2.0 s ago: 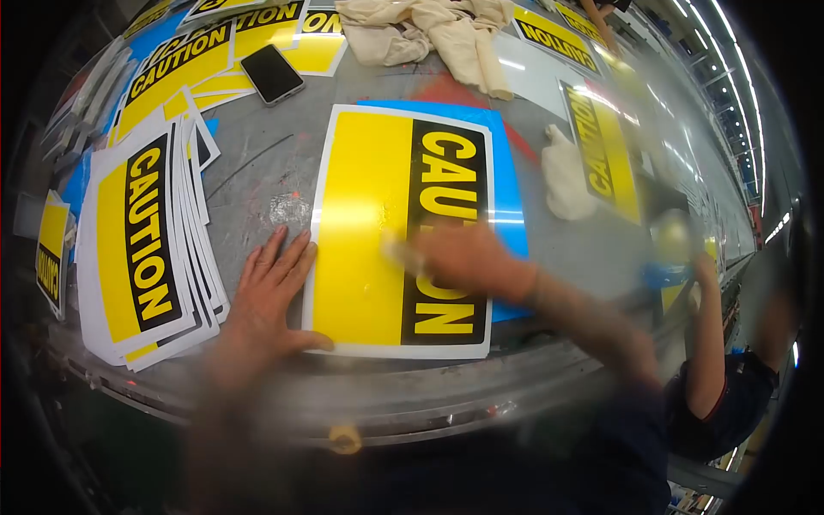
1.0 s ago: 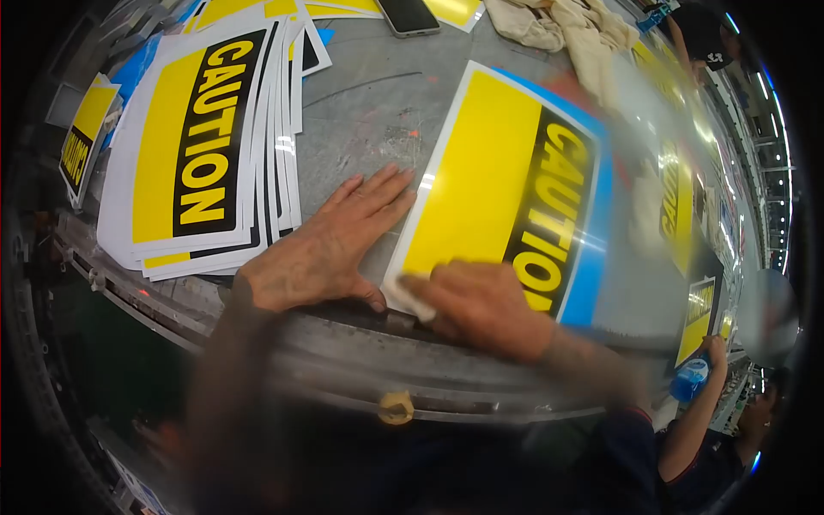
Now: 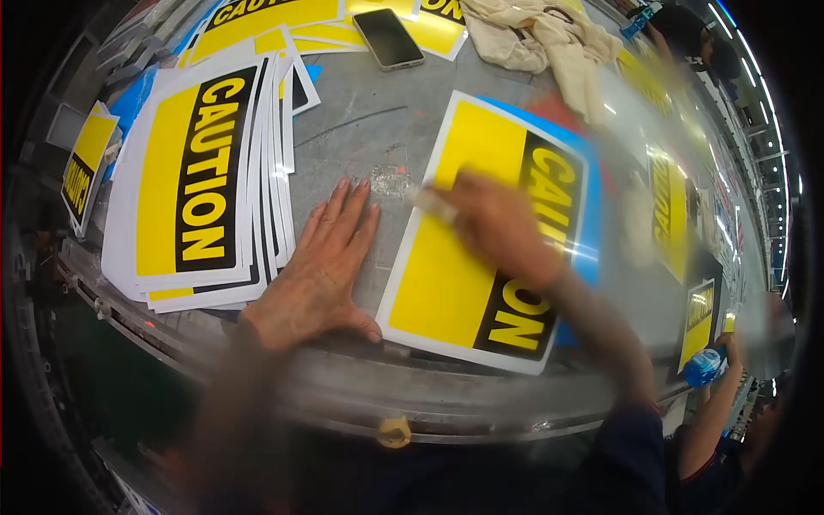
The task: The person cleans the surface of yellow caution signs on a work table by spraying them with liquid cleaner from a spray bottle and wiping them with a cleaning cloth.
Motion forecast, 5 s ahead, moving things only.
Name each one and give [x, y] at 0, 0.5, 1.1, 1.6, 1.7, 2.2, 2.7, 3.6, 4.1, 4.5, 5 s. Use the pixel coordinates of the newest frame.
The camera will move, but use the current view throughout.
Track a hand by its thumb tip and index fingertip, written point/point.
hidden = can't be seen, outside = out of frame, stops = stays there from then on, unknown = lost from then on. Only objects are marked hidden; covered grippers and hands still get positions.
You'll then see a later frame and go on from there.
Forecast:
small cream cleaning cloth: [433, 203] [436, 162] [459, 95] [461, 221] [501, 178] [552, 184] [548, 258] [511, 363] [442, 353] [408, 340] [427, 279]
left hand: [371, 339]/[375, 205] [373, 340]/[406, 233] [371, 348]/[401, 240] [371, 348]/[398, 241] [373, 348]/[399, 238] [370, 349]/[396, 238] [371, 347]/[402, 236] [368, 347]/[401, 233] [368, 349]/[404, 235] stops
right hand: [447, 220]/[429, 196] [455, 158]/[445, 143] [471, 111]/[474, 96] [473, 223]/[474, 205] [509, 189]/[511, 170] [551, 199]/[565, 186] [529, 296]/[543, 291] [522, 375]/[523, 363] [468, 359]/[461, 347] [428, 347]/[418, 336] [449, 290]/[429, 272]

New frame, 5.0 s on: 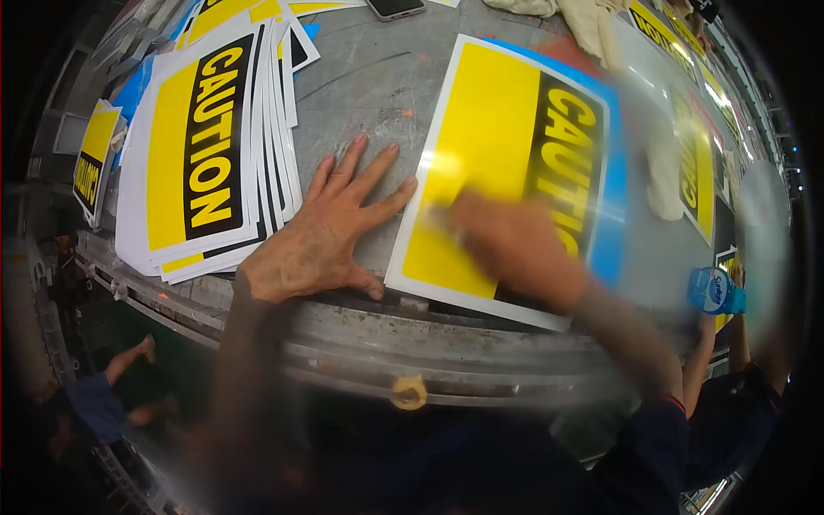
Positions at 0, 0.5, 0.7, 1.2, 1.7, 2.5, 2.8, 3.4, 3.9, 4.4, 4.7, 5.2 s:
small cream cleaning cloth: [442, 221] [392, 227] [466, 51] [515, 63] [545, 114] [553, 181] [579, 122] [520, 251] [527, 256] [534, 229] [532, 193] [539, 122]
left hand: [375, 297]/[415, 181] [343, 167]/[340, 133] [352, 166]/[346, 166] [406, 229]/[423, 195] [409, 229]/[423, 197] [403, 221]/[424, 189] [403, 226]/[423, 195] [401, 225]/[421, 195] [404, 223]/[425, 195] [404, 225]/[426, 198] [405, 227]/[426, 192] [403, 226]/[429, 163]
right hand: [465, 233]/[443, 214] [428, 202]/[418, 185] [457, 93]/[452, 77] [519, 68]/[523, 58] [551, 137]/[559, 119] [563, 174]/[572, 155] [582, 116]/[593, 111] [536, 261]/[539, 254] [527, 287]/[532, 279] [541, 247]/[548, 236] [527, 248]/[518, 233] [545, 140]/[543, 120]

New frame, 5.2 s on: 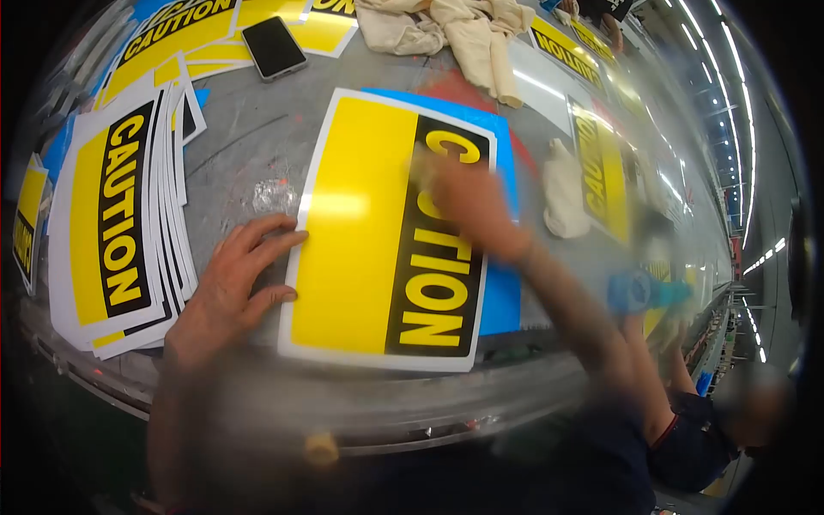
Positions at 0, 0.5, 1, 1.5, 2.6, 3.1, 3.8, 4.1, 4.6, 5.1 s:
small cream cleaning cloth: [421, 169] [445, 180] [478, 120] [421, 115] [320, 224] [299, 260] [338, 98] [338, 92] [483, 135] [421, 118]
left hand: [286, 298]/[300, 235] [284, 299]/[298, 234] [287, 304]/[302, 246] [289, 299]/[298, 224] [230, 205]/[243, 223] [219, 201]/[231, 219] [246, 211]/[250, 229] [286, 265]/[286, 255] [286, 267]/[284, 260] [287, 267]/[279, 258]
right hand: [428, 187]/[425, 165] [438, 180]/[446, 166] [473, 123]/[483, 118] [416, 121]/[423, 108] [319, 268]/[313, 252] [318, 261]/[297, 248] [349, 107]/[341, 93] [359, 101]/[351, 88] [483, 147]/[487, 136] [405, 125]/[417, 117]

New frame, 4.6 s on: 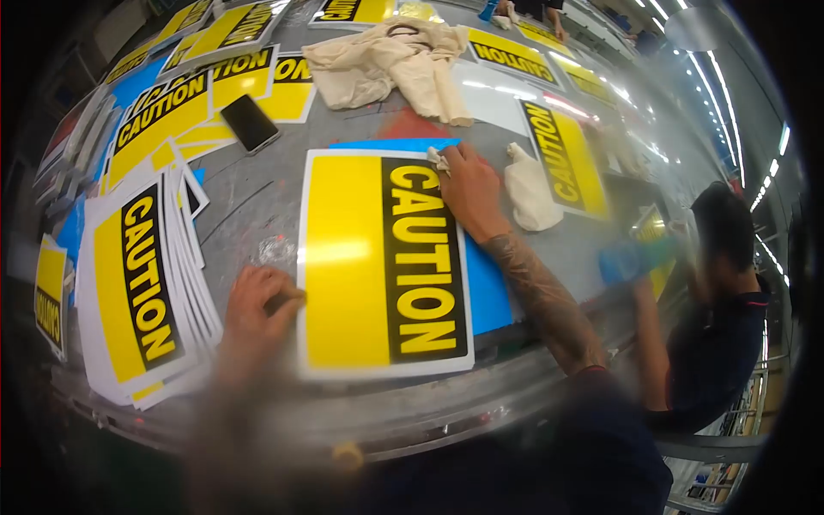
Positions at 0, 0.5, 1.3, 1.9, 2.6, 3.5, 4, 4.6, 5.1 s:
small cream cleaning cloth: [439, 160] [381, 160] [419, 260] [455, 345] [462, 355] [432, 210] [322, 162] [326, 274] [314, 369]
left hand: [295, 304]/[291, 298] [295, 304]/[288, 297] [288, 290]/[280, 287] [290, 294]/[283, 289] [293, 295]/[285, 290] [288, 298]/[281, 292] [263, 273]/[264, 258] [242, 256]/[244, 258] [259, 261]/[259, 261]
right hand: [442, 171]/[443, 160] [368, 169]/[378, 160] [419, 285]/[413, 267] [473, 351]/[453, 336] [475, 363]/[464, 347] [429, 218]/[433, 195] [323, 174]/[322, 155] [321, 271]/[321, 257] [315, 354]/[304, 344]

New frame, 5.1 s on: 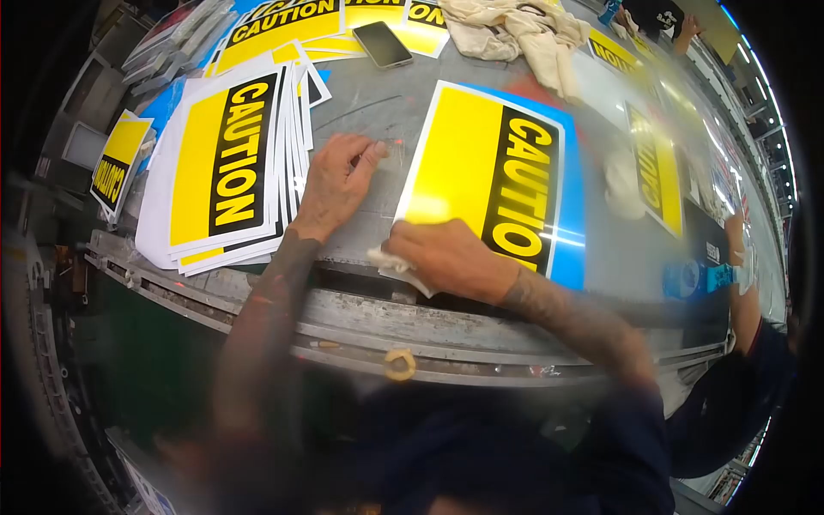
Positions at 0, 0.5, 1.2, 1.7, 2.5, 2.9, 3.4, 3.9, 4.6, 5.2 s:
small cream cleaning cloth: [398, 267] [475, 249] [456, 236] [439, 280] [453, 157] [513, 145] [518, 245] [531, 159] [459, 232] [458, 141]
left hand: [381, 149]/[376, 152] [378, 151]/[378, 154] [381, 164]/[389, 158] [372, 160]/[380, 151] [371, 162]/[379, 150] [373, 166]/[381, 153] stops
right hand: [403, 253]/[398, 238] [463, 219]/[466, 174] [400, 231]/[400, 174] [410, 325]/[374, 279] [425, 150]/[423, 105] [492, 123]/[506, 91] [490, 244]/[511, 189] [511, 144]/[523, 109] [425, 243]/[424, 185] [436, 128]/[443, 89]

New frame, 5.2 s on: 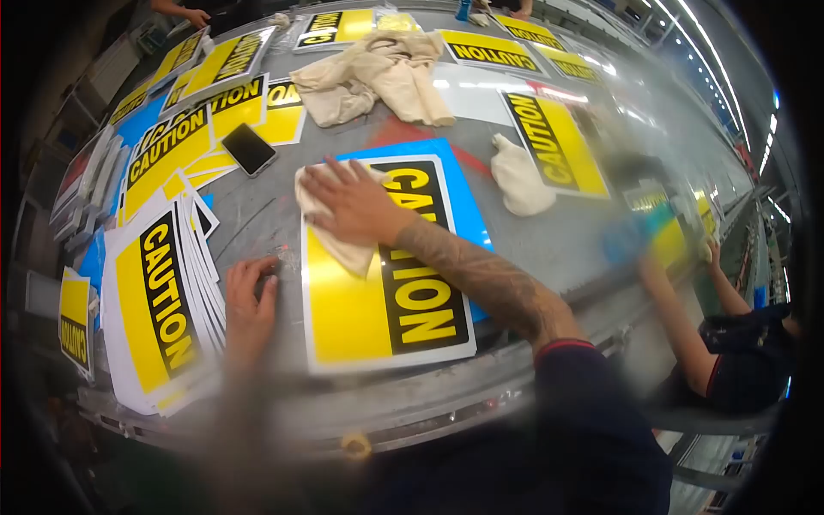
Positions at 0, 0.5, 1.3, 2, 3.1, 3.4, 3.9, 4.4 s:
small cream cleaning cloth: [337, 221] [435, 211] [513, 347] [512, 367] [525, 365] stops
left hand: [273, 284]/[274, 266] [272, 287]/[272, 266] [351, 380]/[361, 320] [460, 359]/[484, 323] [460, 354]/[474, 328] [460, 356]/[476, 332] [460, 358]/[480, 332] [472, 348]/[489, 314]
right hand: [312, 220]/[306, 177] [410, 199]/[421, 161] [522, 319]/[514, 311] [486, 349]/[494, 346] [481, 347]/[497, 349] [479, 348]/[490, 346] [481, 348]/[494, 347] [486, 332]/[481, 336]

